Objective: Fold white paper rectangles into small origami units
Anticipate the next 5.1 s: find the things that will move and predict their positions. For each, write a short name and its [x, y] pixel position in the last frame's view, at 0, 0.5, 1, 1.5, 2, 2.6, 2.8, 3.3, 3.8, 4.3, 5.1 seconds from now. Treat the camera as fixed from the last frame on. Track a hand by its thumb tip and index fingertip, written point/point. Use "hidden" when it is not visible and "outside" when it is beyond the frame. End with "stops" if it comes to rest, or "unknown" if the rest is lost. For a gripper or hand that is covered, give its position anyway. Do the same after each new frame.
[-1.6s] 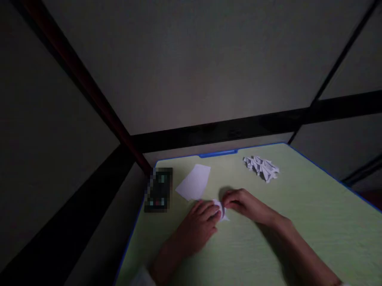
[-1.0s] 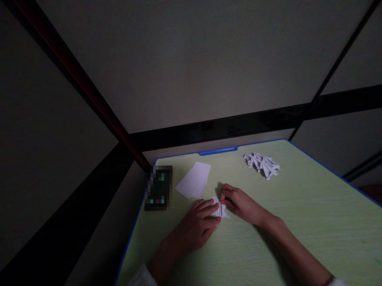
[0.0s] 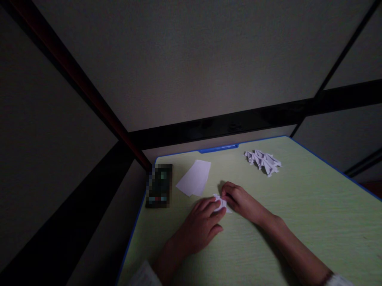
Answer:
left hand: [223, 232]/[228, 211] [222, 229]/[227, 215] [220, 230]/[228, 209] [220, 228]/[227, 215] [220, 227]/[226, 215] [222, 223]/[226, 219] [225, 225]/[226, 221] [225, 226]/[229, 207] [223, 222]/[229, 209] stops
right hand: [224, 195]/[222, 201] [224, 196]/[222, 201] [224, 196]/[221, 200] [225, 196]/[222, 200] [225, 196]/[221, 200] [224, 195]/[222, 199] [223, 193]/[224, 196] [220, 192]/[227, 195] [222, 191]/[231, 197] [224, 201]/[230, 200] [225, 192]/[231, 196]

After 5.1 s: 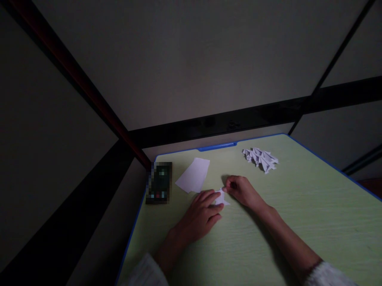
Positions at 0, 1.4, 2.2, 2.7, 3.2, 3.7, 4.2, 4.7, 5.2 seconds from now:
small white origami piece: [221, 198] [222, 203] [221, 203] [220, 204] [221, 204] [217, 197] [215, 197] [250, 166] [254, 164]
left hand: [222, 218]/[227, 207] [219, 209]/[221, 207] [218, 207]/[222, 206] [219, 207]/[222, 204] [217, 208]/[217, 198] [214, 198]/[215, 202] [210, 195]/[212, 195] [207, 194]/[209, 193] [195, 191]/[194, 181]
right hand: [224, 188]/[229, 193] [221, 199]/[225, 203] [227, 198]/[224, 201] [221, 203]/[223, 201] [223, 205]/[221, 200] [218, 197]/[222, 193] [217, 194]/[221, 193] [255, 168]/[258, 167] [258, 166]/[259, 166]

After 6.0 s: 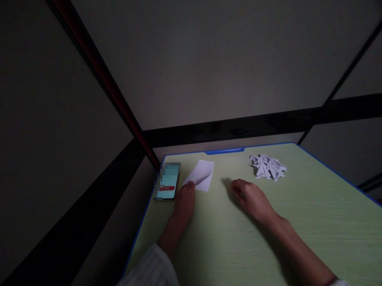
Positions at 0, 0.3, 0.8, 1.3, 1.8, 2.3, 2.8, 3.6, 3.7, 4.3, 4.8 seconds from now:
white paper rectangle: [198, 174] [198, 174] [202, 171] [223, 184] [228, 215] [212, 197] [217, 196] [219, 196] [219, 196] [219, 196] [216, 195]
left hand: [191, 189]/[195, 185] [194, 187]/[197, 186] [192, 182]/[195, 182] [212, 192]/[209, 193] [217, 195]/[217, 195] [202, 187]/[201, 188] [215, 194]/[216, 193] [214, 193]/[215, 198] [214, 193]/[215, 199] [213, 193]/[209, 203] [211, 191]/[214, 195]
right hand: [237, 191]/[233, 194] [235, 192]/[232, 195] [233, 191]/[232, 195] [235, 176]/[238, 175] [224, 191]/[226, 194] [227, 202]/[224, 200] [225, 194]/[231, 199] [223, 191]/[230, 194] [223, 192]/[230, 194] [223, 191]/[230, 195] [219, 199]/[228, 190]

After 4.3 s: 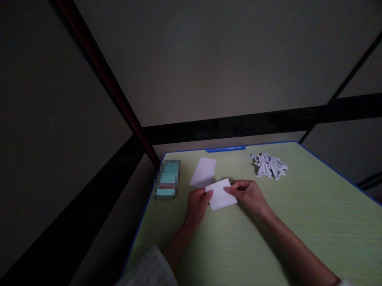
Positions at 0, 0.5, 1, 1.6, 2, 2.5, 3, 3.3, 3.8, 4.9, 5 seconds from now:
white paper rectangle: [221, 195] [218, 193] [217, 192] [217, 192] [219, 186] [226, 189] [223, 187] [221, 187] [225, 205] [223, 218] [225, 219]
left hand: [214, 191]/[210, 201] [212, 189]/[215, 193] [211, 188]/[214, 188] [211, 188]/[214, 189] [214, 190]/[217, 191] [225, 198]/[227, 200] [221, 196]/[225, 198] [219, 193]/[222, 196] [220, 196]/[221, 202] [217, 199]/[219, 207] [217, 201]/[220, 208]
right hand: [224, 190]/[231, 194] [220, 197]/[230, 189] [220, 196]/[228, 190] [220, 197]/[228, 190] [227, 185]/[237, 177] [236, 178]/[237, 179] [230, 179]/[233, 189] [227, 182]/[228, 187] [224, 190]/[228, 200] [223, 199]/[227, 210] [224, 200]/[226, 211]

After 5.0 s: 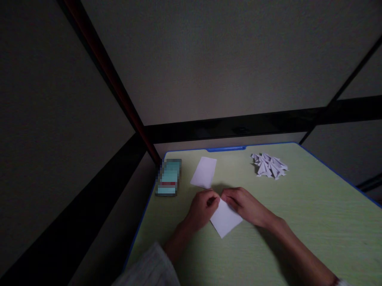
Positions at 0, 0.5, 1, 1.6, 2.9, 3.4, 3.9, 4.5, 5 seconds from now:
white paper rectangle: [225, 217] [236, 193] [224, 214] [215, 198] [216, 202] [219, 199] [220, 191] [220, 192] [223, 198]
left hand: [218, 200]/[220, 206] [208, 188]/[208, 193] [218, 195]/[217, 203] [203, 184]/[202, 192] [216, 196]/[214, 197] [217, 192]/[216, 202] [222, 195]/[223, 194] [221, 194]/[222, 195] [224, 199]/[222, 203]
right hand: [224, 199]/[226, 209] [241, 179]/[243, 189] [224, 199]/[227, 210] [224, 191]/[230, 189] [223, 211]/[224, 210] [219, 193]/[223, 199] [223, 186]/[224, 192] [223, 187]/[224, 193] [220, 190]/[222, 190]

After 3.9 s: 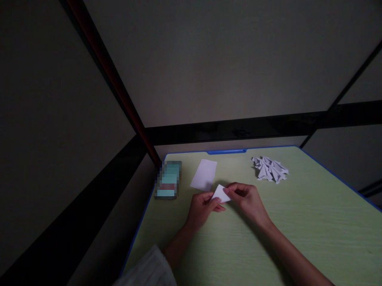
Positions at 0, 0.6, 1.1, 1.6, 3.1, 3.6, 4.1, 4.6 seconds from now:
left hand: [223, 198]/[223, 197] [221, 197]/[223, 198] [225, 203]/[222, 207] [217, 195]/[214, 196] [219, 201]/[219, 208] [221, 198]/[223, 203] [224, 203]/[223, 212] [223, 200]/[227, 204]
right hand: [223, 190]/[224, 195] [223, 191]/[224, 196] [220, 194]/[223, 194] [223, 190]/[224, 196] [223, 200]/[228, 195] [221, 197]/[224, 186] [247, 175]/[259, 170] [219, 193]/[224, 201]

